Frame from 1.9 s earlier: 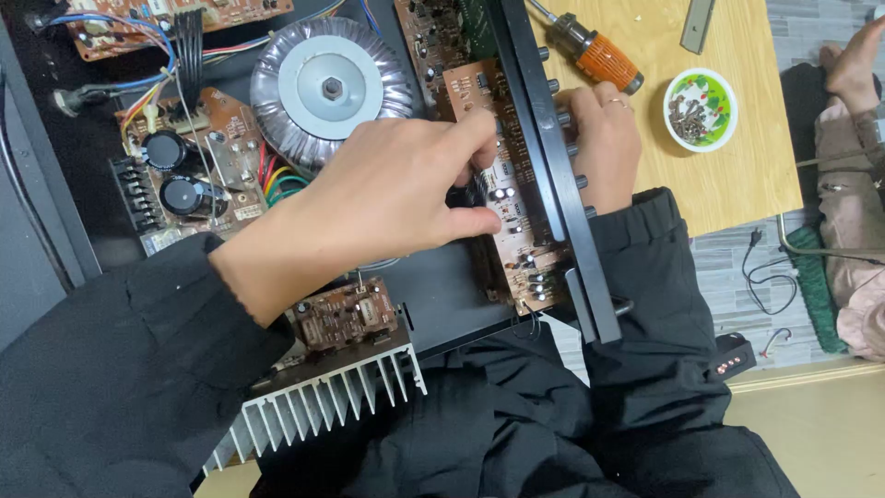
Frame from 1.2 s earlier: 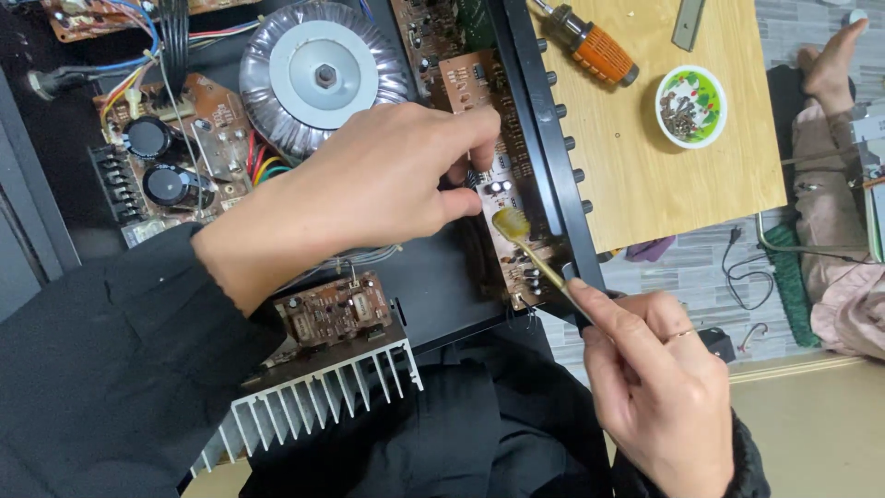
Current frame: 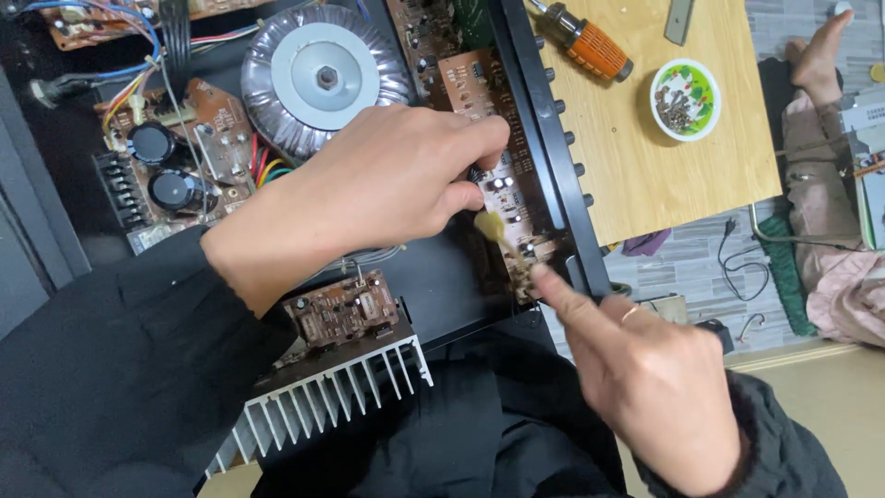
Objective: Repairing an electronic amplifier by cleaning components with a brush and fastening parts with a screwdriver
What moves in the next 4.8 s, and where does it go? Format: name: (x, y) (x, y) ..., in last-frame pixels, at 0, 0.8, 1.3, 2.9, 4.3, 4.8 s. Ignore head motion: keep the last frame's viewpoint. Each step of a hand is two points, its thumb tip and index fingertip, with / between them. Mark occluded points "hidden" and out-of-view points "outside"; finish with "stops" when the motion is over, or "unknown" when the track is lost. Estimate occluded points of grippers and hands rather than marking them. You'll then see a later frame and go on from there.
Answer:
white and yellow toothbrush: (545, 282) (579, 264) (572, 253) (573, 283) hidden (616, 319)
right hand: (580, 315)/(551, 265) (627, 292)/(591, 241) (613, 281)/(581, 236) (618, 318)/(581, 263) unknown

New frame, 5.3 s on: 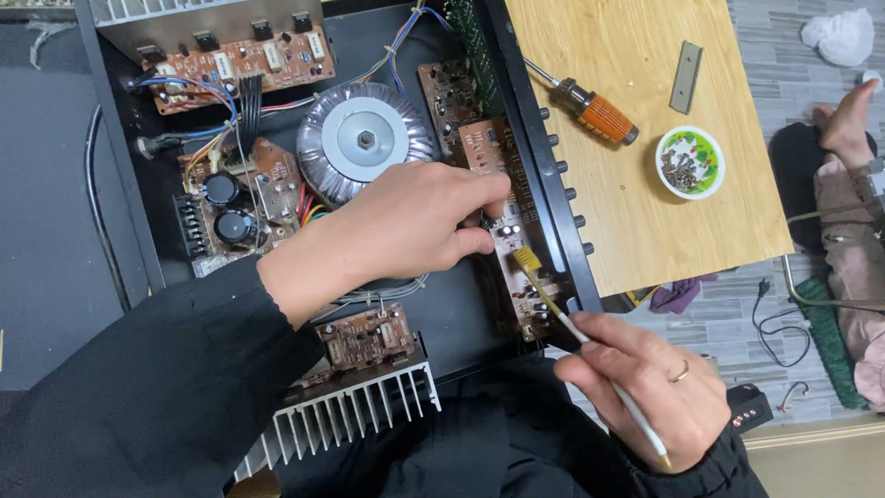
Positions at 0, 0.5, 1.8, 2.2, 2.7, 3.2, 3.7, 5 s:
white and yellow toothbrush: (586, 346) (609, 257) (572, 345) (550, 301) (556, 314) (534, 248) (552, 248) (555, 252)
left hand: (480, 243)/(485, 218) (506, 237)/(507, 203) (481, 249)/(484, 222) (480, 249)/(482, 224) (481, 250)/(482, 222) (485, 236)/(477, 235) (490, 232)/(485, 233) (494, 232)/(486, 236)
right hand: (559, 363)/(597, 349) (610, 296)/(604, 291) (507, 386)/(536, 339) (498, 336)/(522, 293) (498, 366)/(529, 314) (491, 305)/(510, 267) (533, 287)/(538, 267) (543, 280)/(537, 266)

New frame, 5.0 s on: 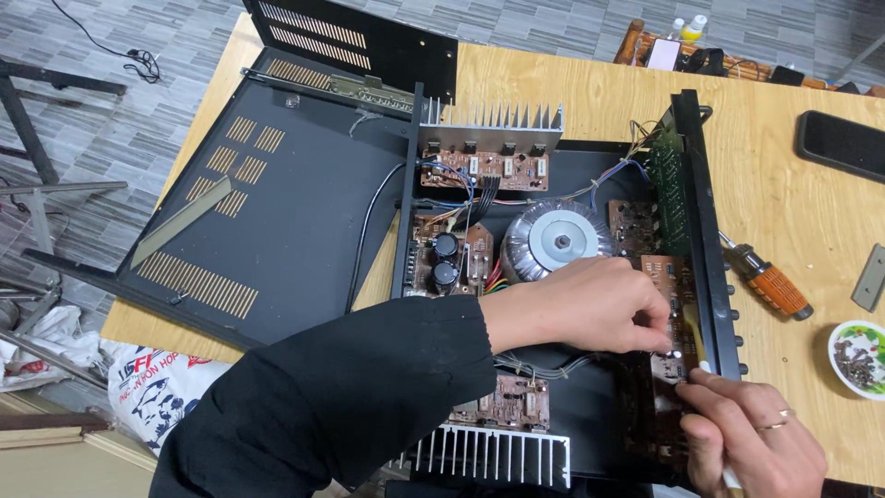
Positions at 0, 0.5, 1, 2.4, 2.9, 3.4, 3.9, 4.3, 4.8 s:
white and yellow toothbrush: (709, 385) (710, 392) (724, 430) (714, 419) (716, 404) (716, 423) (719, 405) (712, 414) (722, 431)
right hand: (690, 408)/(686, 392) (708, 407)/(694, 398) (689, 444)/(700, 419) (716, 418)/(696, 416) (719, 414)/(706, 406) (699, 431)/(700, 420) (713, 409)/(704, 415) (702, 415)/(698, 413) (711, 431)/(710, 427)

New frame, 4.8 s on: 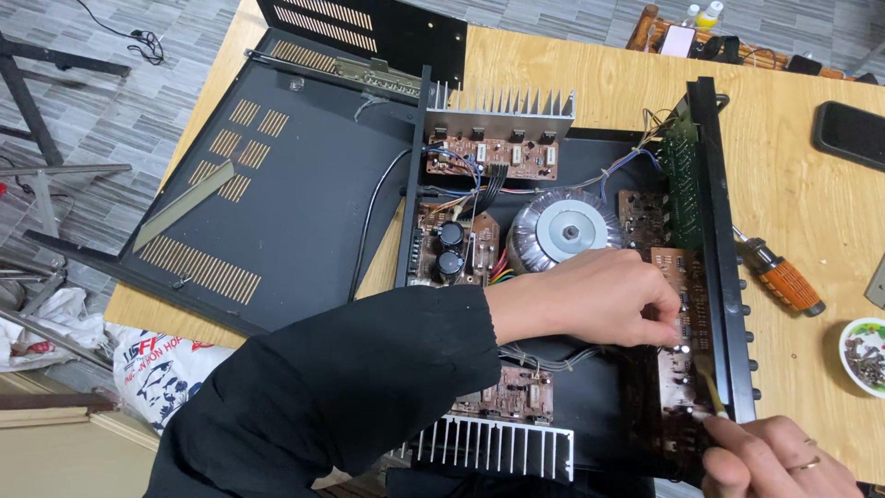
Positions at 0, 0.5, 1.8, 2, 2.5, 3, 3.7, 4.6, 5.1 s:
white and yellow toothbrush: (727, 427) (719, 437) (713, 397) (702, 398) (710, 380) (710, 413) (724, 452) (708, 411) (711, 439)
right hand: (717, 427)/(715, 424) (661, 465)/(693, 439) (671, 412)/(684, 396) (664, 410)/(682, 394) (669, 403)/(689, 384) (662, 433)/(684, 409) (660, 472)/(688, 443) (643, 432)/(682, 396) (633, 466)/(677, 426)

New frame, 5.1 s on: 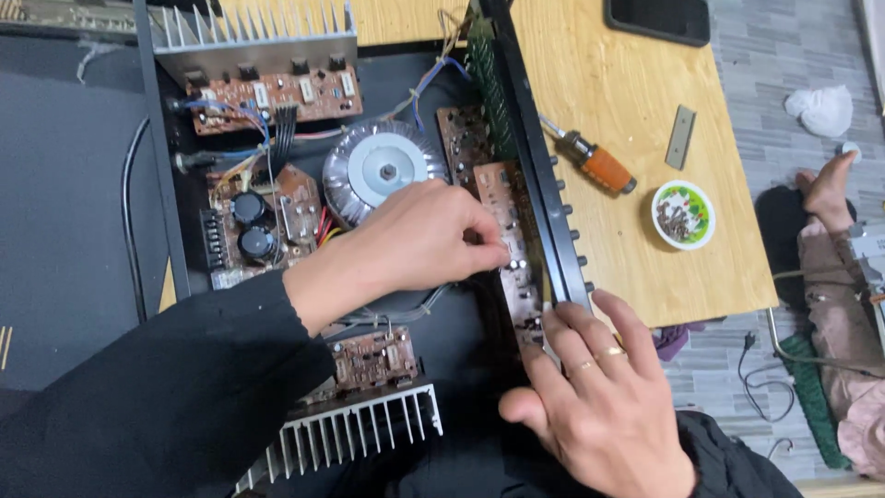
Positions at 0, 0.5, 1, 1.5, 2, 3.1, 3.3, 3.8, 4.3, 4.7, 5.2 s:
white and yellow toothbrush: (553, 339) (545, 317) (566, 347) (571, 355) (584, 380) (583, 355) (589, 336) (589, 372) (574, 386) (583, 392) (570, 369)
right hand: (491, 390)/(525, 335) (503, 390)/(527, 357) (546, 423)/(558, 392) (549, 409)/(557, 390) (593, 421)/(580, 410) (583, 412)/(578, 383) (509, 380)/(503, 356) (523, 384)/(516, 356) (609, 454)/(569, 410) (611, 453)/(574, 410) (569, 441)/(563, 399)

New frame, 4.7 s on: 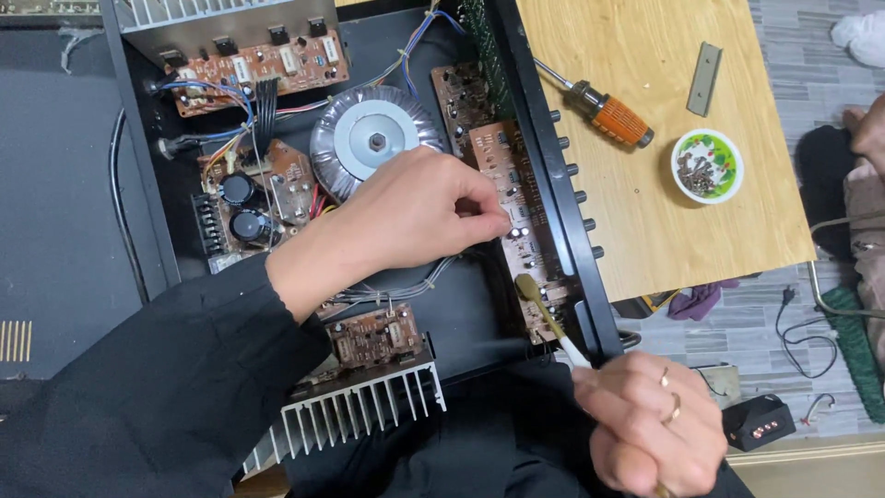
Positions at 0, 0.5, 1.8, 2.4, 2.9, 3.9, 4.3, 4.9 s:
white and yellow toothbrush: (584, 368) (570, 343) (615, 390) (614, 393) (634, 403) (607, 380) (598, 189) (569, 108)
left hand: (495, 224)/(487, 229) (492, 226)/(486, 230) (489, 225)/(483, 229) (486, 225)/(481, 229) (486, 224)/(482, 227) (472, 174)/(457, 191) (452, 164)/(438, 177) (432, 145)/(431, 149)
right hand: (611, 433)/(575, 385) (567, 419)/(563, 374) (630, 441)/(618, 417) (646, 469)/(617, 422) (652, 433)/(654, 441) (666, 449)/(624, 415) (673, 160)/(626, 182) (638, 25)/(590, 40)

